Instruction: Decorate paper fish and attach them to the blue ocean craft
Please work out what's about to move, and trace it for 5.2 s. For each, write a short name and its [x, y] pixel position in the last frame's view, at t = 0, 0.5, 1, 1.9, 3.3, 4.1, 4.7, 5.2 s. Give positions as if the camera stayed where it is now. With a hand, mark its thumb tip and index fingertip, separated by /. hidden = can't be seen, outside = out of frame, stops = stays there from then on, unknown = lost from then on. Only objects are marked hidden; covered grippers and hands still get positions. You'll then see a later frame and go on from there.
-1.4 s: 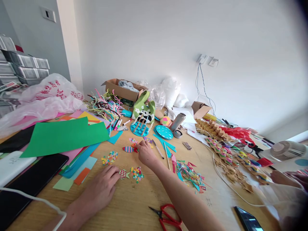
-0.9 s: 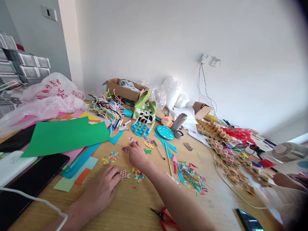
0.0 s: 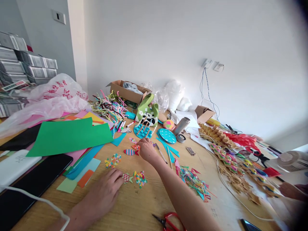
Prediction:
light green paper fish with red pattern on one side: [127, 178] [127, 178] [127, 178] [127, 178] [126, 177] [126, 178] [138, 179] [139, 181]
dark green paper fish: [151, 155] [151, 155] [143, 154] [147, 155] stops
left hand: [113, 188]/[126, 185] [113, 188]/[126, 183] [113, 187]/[126, 183] [113, 187]/[128, 183] [114, 186]/[126, 185] [120, 176]/[121, 179] [139, 178]/[138, 183] [137, 176]/[137, 179]
right hand: [142, 148]/[136, 146] [135, 152]/[129, 149] [143, 141]/[138, 138] unknown

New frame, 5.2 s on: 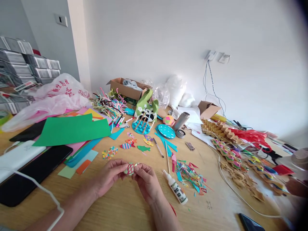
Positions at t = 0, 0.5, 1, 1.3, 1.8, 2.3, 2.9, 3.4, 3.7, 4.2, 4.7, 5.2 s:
left hand: [128, 165]/[129, 168] [124, 168]/[130, 169] [128, 168]/[130, 164] [128, 170]/[128, 169] [129, 170]/[128, 173] [130, 170]/[127, 173] [130, 169]/[127, 171] [129, 169]/[126, 169] [129, 170]/[124, 174] stops
right hand: [135, 166]/[135, 171] [138, 162]/[133, 169] [127, 170]/[129, 172] [128, 169]/[130, 172] [128, 171]/[128, 175] [130, 170]/[129, 173] [128, 169]/[129, 175] [130, 169]/[130, 171] [130, 170]/[129, 173] [133, 172]/[126, 166] [130, 169]/[133, 158] [132, 170]/[134, 158]

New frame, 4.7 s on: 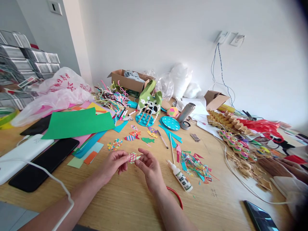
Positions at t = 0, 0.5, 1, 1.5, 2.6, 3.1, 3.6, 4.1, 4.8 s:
light green paper fish with red pattern on one side: [133, 158] [135, 158] [130, 155] [125, 169] [126, 170] [127, 169] [124, 171] [125, 174] [123, 175]
pile of colorful paper dots: hidden hidden [140, 160] [140, 160] [140, 160] [140, 160] [140, 160] [140, 160] [136, 154]
left hand: [132, 155]/[130, 163] [132, 157]/[129, 163] [128, 156]/[129, 155] [115, 164]/[125, 167] [117, 168]/[128, 171] [122, 170]/[127, 175] [120, 171]/[121, 179] [120, 174]/[120, 182] [119, 171]/[117, 180]
right hand: [136, 160]/[138, 150] [138, 160]/[140, 150] [151, 153]/[152, 148] [153, 152]/[154, 149] [165, 146]/[167, 143] [158, 182]/[157, 173] [132, 191]/[143, 167] [127, 187]/[142, 165] [125, 172]/[138, 150]

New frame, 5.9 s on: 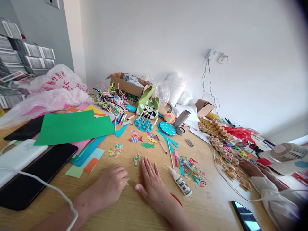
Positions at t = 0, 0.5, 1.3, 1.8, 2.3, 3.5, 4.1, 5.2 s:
pile of colorful paper dots: [137, 160] [136, 157] [133, 153] [132, 152] [134, 151] hidden hidden [131, 154]
left hand: [122, 180]/[122, 189] [120, 177]/[122, 185] [121, 176]/[120, 186] [121, 176]/[120, 185] [121, 177]/[121, 185] [118, 176]/[121, 181] [118, 176]/[122, 181] [119, 175]/[119, 184]
right hand: [134, 182]/[140, 159] [127, 171]/[133, 150] [126, 176]/[132, 154] [127, 177]/[130, 157] [125, 173]/[127, 154] [118, 161]/[114, 154] [113, 159]/[108, 156] [129, 158]/[131, 144]

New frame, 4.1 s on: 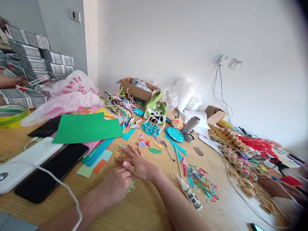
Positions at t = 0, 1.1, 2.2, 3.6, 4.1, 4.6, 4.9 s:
light green paper fish with red pattern on one side: [131, 187] [130, 186] [129, 186] [133, 178] stops
left hand: [125, 181]/[128, 186] [125, 179]/[125, 188] [121, 176]/[125, 186] [118, 187]/[130, 185] stops
right hand: [122, 162]/[116, 159] [136, 163]/[138, 148] [157, 174]/[158, 159] [197, 201]/[191, 187] [195, 200]/[190, 187] [192, 200]/[191, 187] [191, 197]/[196, 187]

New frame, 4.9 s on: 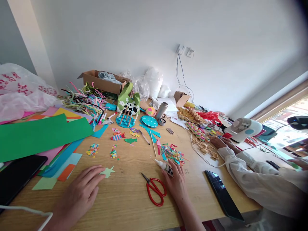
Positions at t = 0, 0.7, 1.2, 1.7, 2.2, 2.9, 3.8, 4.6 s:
light green paper fish with red pattern on one side: [108, 172] [106, 173] [114, 172] [128, 162] [133, 159] stops
white glue bottle: [165, 167] [165, 168] [165, 168] [165, 167] [164, 167] [162, 161] [144, 157] [145, 157]
left hand: [92, 182]/[106, 176] [91, 179]/[103, 179] [103, 186]/[114, 179] [122, 175]/[128, 169] [126, 171]/[134, 166] [124, 170]/[131, 166] [123, 172]/[131, 167] [126, 174]/[134, 164]
right hand: [164, 169]/[167, 160] [165, 169]/[167, 161] [164, 169]/[166, 162] [164, 170]/[165, 162] [165, 170]/[165, 162] [162, 163]/[161, 156] [146, 161]/[141, 156] [147, 161]/[141, 156]

